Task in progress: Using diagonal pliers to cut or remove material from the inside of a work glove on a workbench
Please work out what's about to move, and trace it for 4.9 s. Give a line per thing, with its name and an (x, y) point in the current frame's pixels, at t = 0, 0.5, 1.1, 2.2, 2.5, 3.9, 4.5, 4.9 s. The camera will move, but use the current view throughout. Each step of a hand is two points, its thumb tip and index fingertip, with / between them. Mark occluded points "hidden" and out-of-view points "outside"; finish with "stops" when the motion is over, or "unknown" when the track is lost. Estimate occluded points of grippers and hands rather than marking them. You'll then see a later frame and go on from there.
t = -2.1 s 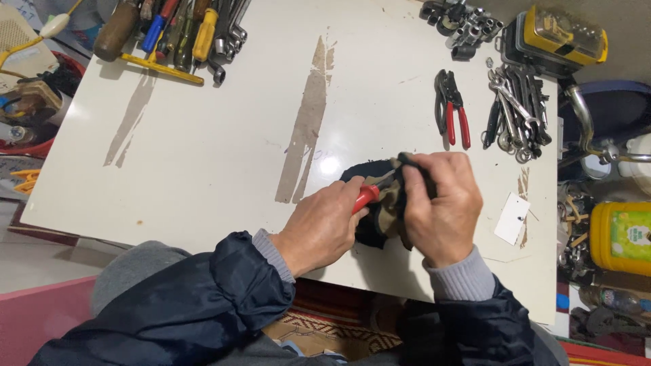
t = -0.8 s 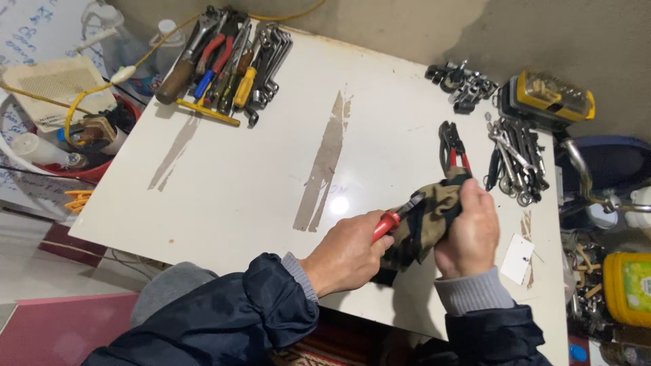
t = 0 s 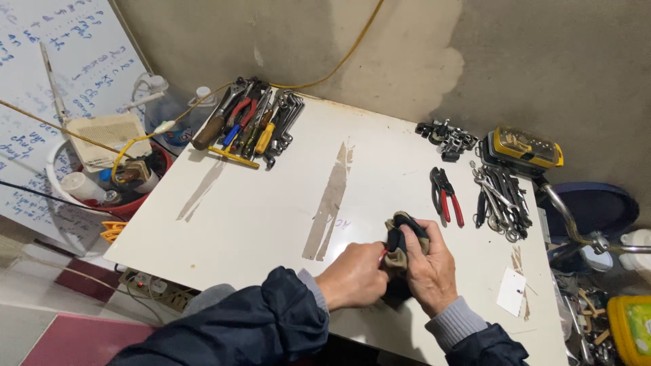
red-handled diagonal pliers: (384, 250) (381, 268) (392, 252) (384, 258) (385, 256) (379, 269) (385, 253) (373, 269)
camouflage work glove: (403, 252) (407, 260) (409, 269) (402, 275) (403, 275) (403, 235) (439, 227) (400, 247)
left hand: (381, 271)/(386, 268) (383, 275)/(387, 275) (372, 265)/(380, 259) (361, 275)/(371, 268) (369, 274)/(373, 267) (399, 271)/(393, 278) (388, 269)/(380, 274) (375, 274)/(368, 283)
right hand: (405, 230)/(406, 229) (414, 230)/(413, 233) (423, 226)/(406, 236) (397, 241)/(394, 248) (400, 243)/(393, 244) (398, 240)/(397, 221) (463, 212)/(452, 207) (395, 239)/(403, 213)

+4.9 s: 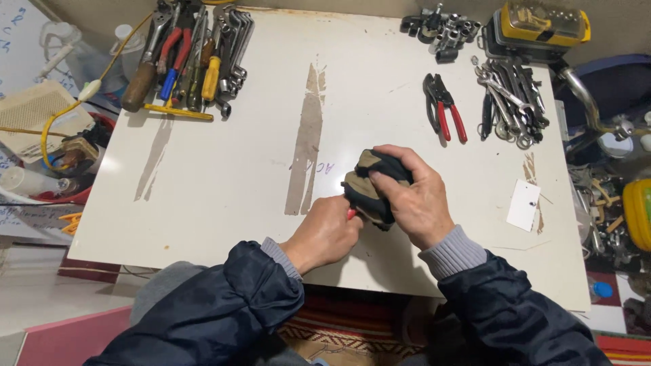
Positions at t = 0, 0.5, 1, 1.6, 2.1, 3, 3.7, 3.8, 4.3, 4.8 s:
red-handled diagonal pliers: (352, 212) (356, 202) (364, 199) (362, 207) (361, 208) (362, 213) (361, 214) (362, 210) (374, 204) (363, 208)
camouflage work glove: (374, 185) (390, 169) (406, 159) (382, 191) (390, 195) (380, 199) (376, 188) (380, 179) (402, 183) (390, 190)
left hand: (355, 217)/(350, 228) (357, 215)/(354, 215) (366, 213)/(361, 213) (363, 224)/(355, 220) (362, 224)/(357, 226) (348, 225)/(353, 219) (375, 223)/(372, 233) (373, 221)/(371, 226) (381, 246)/(363, 190) (360, 237)/(362, 229)
right hand: (366, 176)/(371, 144) (416, 144)/(397, 137) (426, 132)/(439, 122) (370, 189)/(366, 163) (388, 197)/(376, 171) (372, 195)/(365, 171) (380, 190)/(364, 163) (377, 179)/(371, 147) (391, 171)/(399, 148) (386, 203)/(375, 172)

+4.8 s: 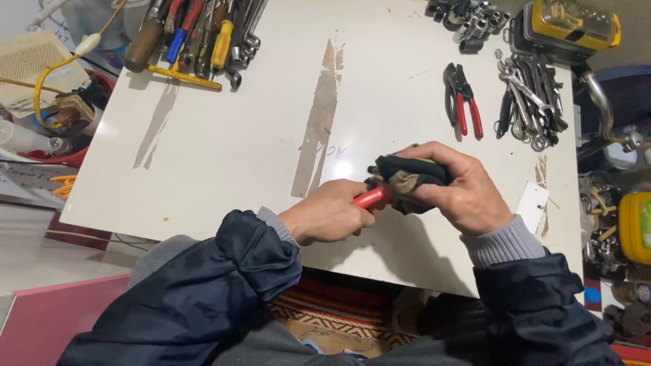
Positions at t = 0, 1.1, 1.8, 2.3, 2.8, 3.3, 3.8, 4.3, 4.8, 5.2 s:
red-handled diagonal pliers: (375, 196) (379, 188) (386, 190) (386, 196) (391, 197) (398, 199) (377, 200) (378, 194) (382, 193) (381, 189)
camouflage work glove: (409, 180) (411, 160) (419, 163) (423, 157) (433, 158) (451, 147) (398, 171) (405, 161) (419, 155) (416, 160)
left hand: (370, 225)/(372, 217) (373, 212)/(372, 208) (385, 213)/(382, 218) (384, 214)/(381, 213) (401, 214)/(401, 218) (409, 219)/(414, 218) (394, 204)/(399, 200) (394, 200)/(398, 200) (396, 203)/(398, 205) (397, 197)/(396, 205)
right hand: (403, 192)/(395, 160) (413, 151)/(419, 124) (433, 133)/(433, 125) (424, 138)/(434, 127) (434, 135)/(436, 121) (439, 135)/(456, 111) (394, 162)/(395, 146) (393, 165)/(400, 141) (416, 145)/(419, 132) (407, 151)/(412, 139)

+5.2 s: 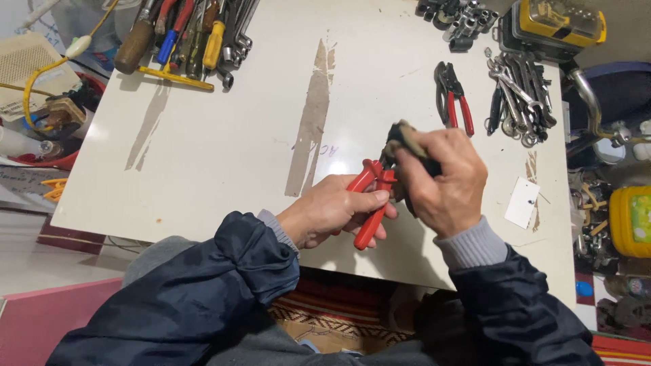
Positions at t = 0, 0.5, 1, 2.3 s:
camouflage work glove: (409, 158) (412, 156) (410, 154) (394, 158)

